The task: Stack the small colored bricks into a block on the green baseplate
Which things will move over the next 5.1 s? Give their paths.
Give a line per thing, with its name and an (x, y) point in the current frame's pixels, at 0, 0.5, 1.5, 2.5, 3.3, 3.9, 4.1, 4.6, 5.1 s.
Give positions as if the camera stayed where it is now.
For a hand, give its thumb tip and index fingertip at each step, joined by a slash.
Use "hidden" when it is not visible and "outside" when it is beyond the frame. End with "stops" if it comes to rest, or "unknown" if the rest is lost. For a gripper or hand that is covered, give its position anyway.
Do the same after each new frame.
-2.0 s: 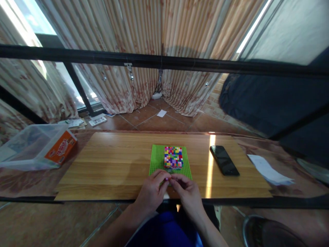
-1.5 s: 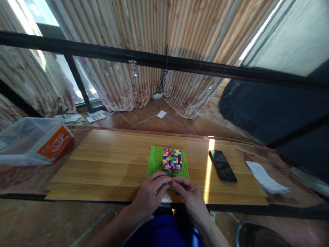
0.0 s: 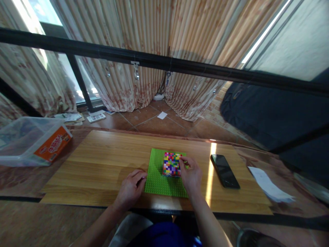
small light purple brick: hidden hidden hidden (155, 181) (184, 161) (183, 158) (182, 158) hidden hidden
left hand: (145, 178)/(149, 179) (145, 178)/(148, 178) (145, 178)/(149, 178) (156, 178)/(159, 174) (145, 180)/(149, 177) (146, 181)/(151, 178) stops
right hand: (182, 160)/(180, 159) (183, 160)/(180, 160) (180, 158)/(181, 156) (158, 185)/(155, 182) (185, 162)/(184, 163) (183, 159)/(182, 158) (183, 157)/(181, 157) (181, 156)/(180, 156) (190, 167)/(186, 167)

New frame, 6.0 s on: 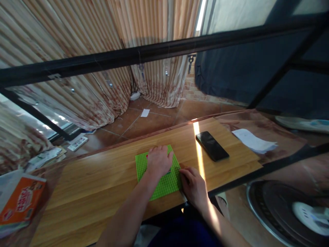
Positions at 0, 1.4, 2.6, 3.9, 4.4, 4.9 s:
green baseplate with multicolored brick block: (158, 172) (158, 189) (148, 198) stops
left hand: (172, 153)/(167, 153) (172, 167)/(165, 167) (145, 194)/(142, 173) (139, 176)/(145, 177) (140, 175)/(146, 176) (136, 175)/(144, 173)
right hand: (183, 174)/(178, 173) (182, 177)/(179, 176) (148, 192)/(152, 170) (150, 175)/(146, 177) (150, 174)/(147, 177) (151, 172)/(146, 171)

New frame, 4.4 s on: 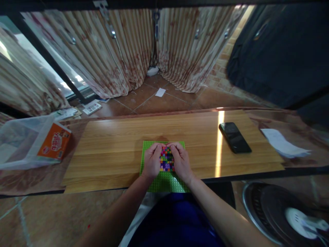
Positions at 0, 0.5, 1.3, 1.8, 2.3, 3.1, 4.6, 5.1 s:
left hand: (162, 145)/(166, 148) (159, 144)/(165, 144) (160, 149)/(160, 140) (163, 159)/(157, 143) (168, 166)/(159, 145) (182, 143)/(177, 141) (179, 142)/(173, 140) (179, 143)/(174, 139)
right hand: (172, 146)/(167, 148) (175, 144)/(168, 143) (176, 147)/(171, 138) (178, 155)/(179, 141) (172, 163)/(177, 145) (126, 190)/(134, 190) (122, 225)/(123, 222) (123, 218)/(123, 215)

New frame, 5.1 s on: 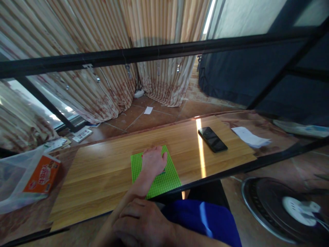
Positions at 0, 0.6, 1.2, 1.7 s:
left hand: (165, 153)/(161, 151) (164, 152)/(161, 149) (147, 141)/(146, 137) (144, 159)/(144, 155)
right hand: (116, 236)/(116, 234) (177, 166)/(172, 168) (176, 168)/(172, 171) (176, 165)/(172, 166)

